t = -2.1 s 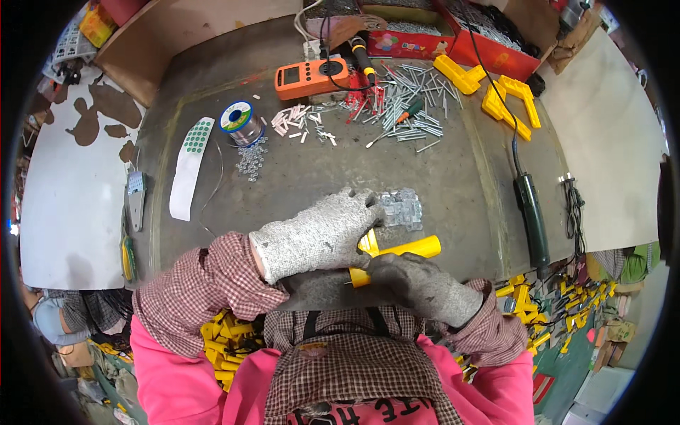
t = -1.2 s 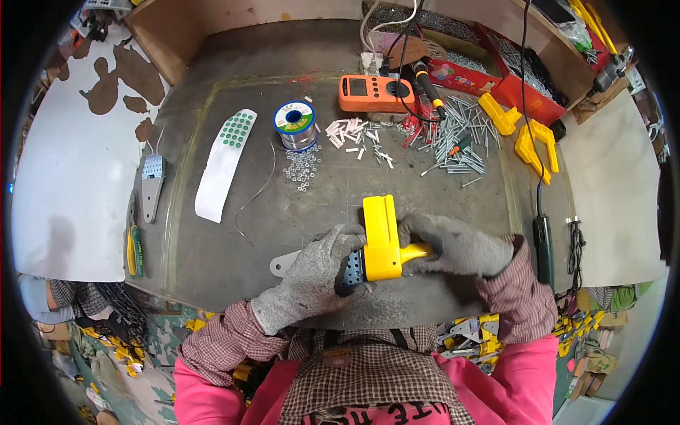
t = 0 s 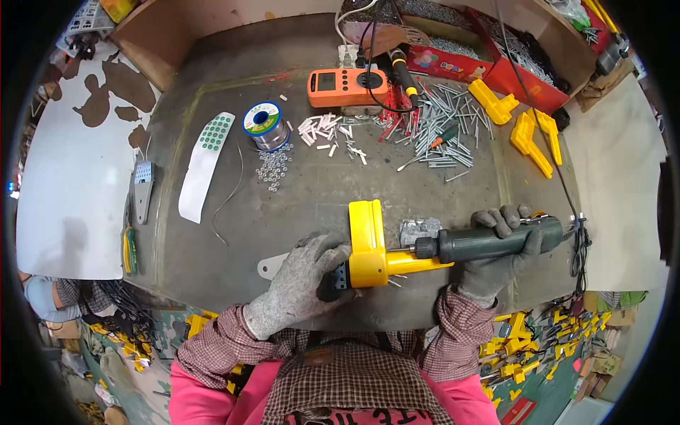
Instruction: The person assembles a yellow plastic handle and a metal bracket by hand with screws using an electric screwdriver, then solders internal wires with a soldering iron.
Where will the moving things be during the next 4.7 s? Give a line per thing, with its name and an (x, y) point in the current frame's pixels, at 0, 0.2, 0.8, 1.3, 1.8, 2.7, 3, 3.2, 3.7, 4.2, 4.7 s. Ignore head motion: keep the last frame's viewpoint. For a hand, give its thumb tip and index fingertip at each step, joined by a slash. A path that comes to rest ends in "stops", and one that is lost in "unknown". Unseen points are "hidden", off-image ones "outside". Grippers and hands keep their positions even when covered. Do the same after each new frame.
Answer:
yellow plastic handle with metal bracket: (368, 261) (365, 261) (361, 262) (364, 267) (363, 268) (354, 268) (354, 268) (354, 268) (356, 269) (355, 269) (364, 249)
dark green electric screwdriver: (489, 241) (484, 238) (477, 236) (479, 242) (478, 245) (486, 272) (475, 275) (475, 274) (479, 276) (477, 279) (540, 204)
left hand: (352, 294)/(353, 249) (351, 292)/(348, 245) (299, 170)/(297, 162) (330, 272)/(322, 262) (332, 279)/(330, 258) (270, 195)/(266, 183) (293, 243)/(288, 235) (322, 288)/(317, 281) (327, 295)/(327, 281) (327, 295)/(326, 285) (317, 263)/(304, 241)
right hand: (540, 234)/(528, 212) (536, 235)/(524, 206) (528, 226)/(515, 193) (537, 238)/(519, 216) (537, 240)/(525, 223) (542, 274)/(547, 249) (540, 277)/(539, 251) (539, 279)/(535, 252) (536, 274)/(519, 256) (535, 280)/(519, 261) (537, 204)/(546, 188)

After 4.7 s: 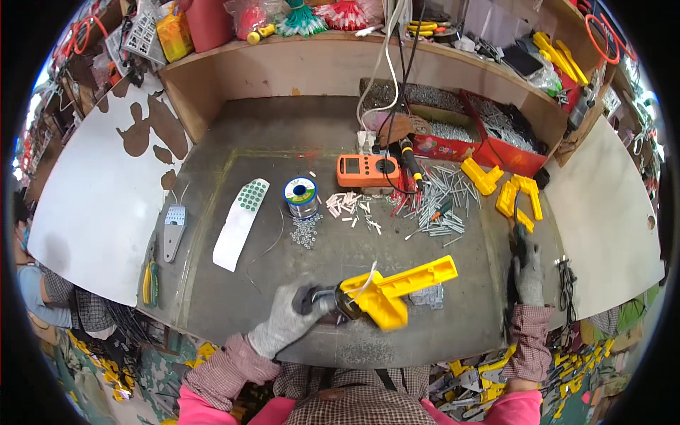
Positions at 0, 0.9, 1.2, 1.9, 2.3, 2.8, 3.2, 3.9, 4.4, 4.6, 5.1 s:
yellow plastic handle with metal bracket: (377, 296) (377, 303) (377, 303) (361, 323) stops
black power cord with plug: (566, 287) (557, 260) (573, 264) (486, 253) (472, 235) (467, 245) (464, 242) (463, 242) (465, 246) (467, 245) (481, 245)
small white insulating sleeve: hidden hidden hidden hidden hidden hidden hidden (366, 264) (380, 274) (386, 277) (399, 287)
left hand: (338, 309)/(326, 292) (356, 225)/(365, 208) (344, 264)/(341, 260) (318, 310)/(327, 302) (348, 294)/(353, 283) (356, 254)/(358, 246) (366, 281)/(377, 266) (366, 268)/(370, 261) (370, 276)/(371, 263) (375, 274)/(380, 256) (374, 238)/(372, 230)
right hand: (517, 253)/(524, 239) (560, 277)/(563, 274) (583, 245)/(585, 250) (476, 311)/(463, 292) (438, 292)/(435, 281) (396, 260)/(395, 257) (385, 273)/(386, 271) (388, 274)/(388, 271) (384, 278)/(385, 273) (394, 263)/(386, 250) (398, 264)/(397, 261)

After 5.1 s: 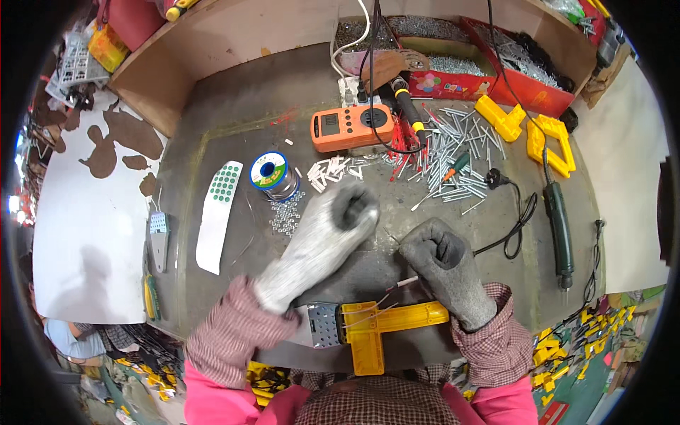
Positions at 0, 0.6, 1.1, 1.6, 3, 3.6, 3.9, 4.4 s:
black power cord with plug: (516, 225) (507, 231) (510, 232) (505, 239) (525, 222) (529, 222) (523, 225) (531, 227)
small white insulating sleeve: (407, 282) (400, 301) (393, 301) (385, 256) hidden hidden hidden hidden
left hand: (369, 218)/(366, 207) (355, 271)/(358, 262) (364, 280)/(368, 265) (372, 278)/(374, 261) (392, 180)/(377, 165) (403, 228)/(388, 226) (391, 292)/(375, 298) (365, 218)/(352, 206)
right hand: (404, 252)/(403, 246) (393, 284)/(389, 278) (392, 280)/(389, 276) (402, 272)/(394, 218) (404, 255)/(393, 251) (407, 250)/(395, 257) (406, 291)/(388, 277) (403, 253)/(397, 257)

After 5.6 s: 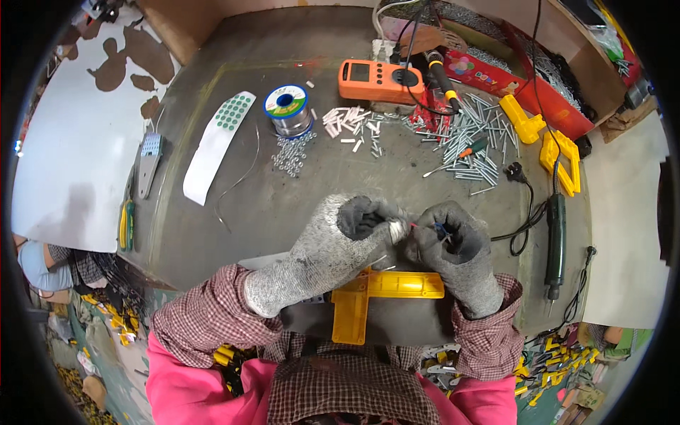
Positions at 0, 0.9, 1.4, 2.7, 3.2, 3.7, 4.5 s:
black power cord with plug: (523, 225) (503, 233) (496, 233) (488, 235) (485, 233) (491, 232) (504, 228)
short red and white wire: (412, 225) (377, 252) (392, 244) (369, 259) (371, 261) (369, 259) (367, 257)
left hand: (397, 228)/(399, 221) (375, 264)/(375, 249) (378, 256)/(374, 222) (377, 273)/(382, 248) (376, 274)/(390, 228) (390, 276)/(408, 232) (382, 261)/(394, 229)
right hand: (419, 236)/(419, 227) (398, 249)/(396, 254) (404, 241)/(393, 229) (391, 259)/(391, 257) (391, 267)/(395, 263) (402, 275)/(405, 257) (406, 273)/(401, 255)

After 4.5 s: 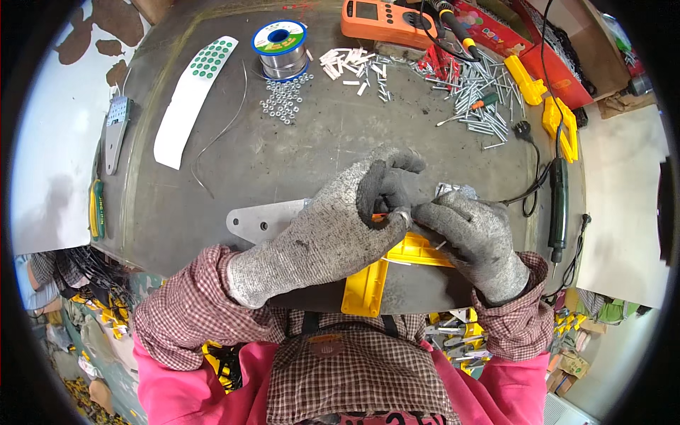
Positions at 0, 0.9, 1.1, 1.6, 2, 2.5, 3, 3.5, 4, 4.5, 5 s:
yellow plastic handle with metal bracket: (377, 266) (377, 266) (377, 266) (403, 248) (389, 247) (375, 312) stops
short red and white wire: (382, 217) (396, 206) (391, 194) (393, 223) (407, 240) hidden hidden hidden hidden hidden hidden
left hand: (405, 221)/(415, 183) (383, 220)/(397, 174) (358, 246)/(379, 220) (368, 308)/(391, 286) (359, 294)/(376, 277) (399, 253)/(397, 234) (415, 245)/(407, 210) (415, 245)/(412, 229) (401, 259)/(420, 246) (404, 254)/(422, 221) (415, 247)/(431, 218)
right hand: (426, 234)/(422, 214) (416, 210)/(418, 211) (407, 202)/(410, 204) (411, 236)/(400, 212) (460, 256)/(448, 233) (439, 230)/(430, 220) (430, 235)/(425, 222) (433, 244)/(431, 228) (430, 234)/(424, 226) (429, 239)/(424, 224) (421, 231)/(427, 216)

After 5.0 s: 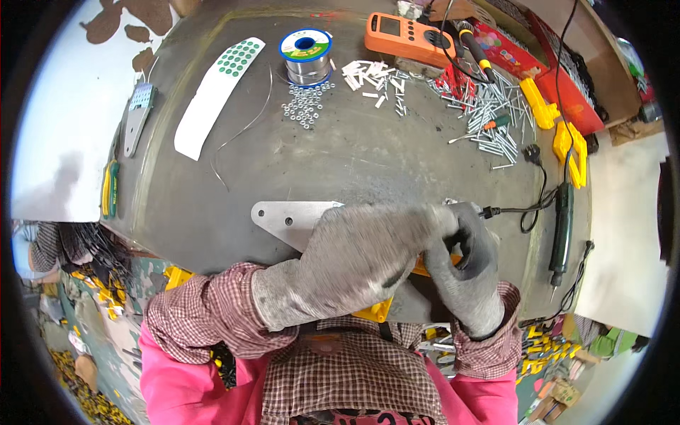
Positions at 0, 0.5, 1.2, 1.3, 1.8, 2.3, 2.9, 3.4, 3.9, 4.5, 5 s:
black power cord with plug: (534, 206) (537, 210) (539, 211) (540, 210) (541, 207) (493, 212) stops
black and yellow soldering iron: (475, 49) (475, 49) (475, 49) (475, 49) (475, 49) (475, 49) (511, 156) (487, 160) (485, 159) (510, 166) (501, 173)
strand of solder wire: (246, 127) (246, 127) (246, 127) (246, 127) (246, 127) (286, 109) (356, 157) (359, 161) (356, 158) (361, 138) (367, 141)
short red and white wire: hidden hidden (435, 240) (427, 245) (419, 243) (410, 242) (410, 242) hidden hidden hidden hidden
left hand: (418, 256)/(435, 229) (403, 244)/(410, 221) (410, 257)/(429, 216) (414, 259)/(430, 226) (412, 272)/(431, 242) (262, 192)/(279, 157) (395, 217)/(418, 194) (403, 226)/(427, 195) (401, 233)/(409, 201) (392, 243)/(422, 210) (408, 260)/(438, 228)
right hand: (424, 241)/(432, 228) (431, 254)/(428, 231) (448, 243)/(446, 214) (453, 244)/(445, 212) (433, 224)/(438, 210) (502, 107)/(505, 78) (540, 119)/(519, 122) (499, 129)/(493, 123) (488, 148)/(496, 121) (530, 121)/(510, 128) (521, 127)/(499, 132)

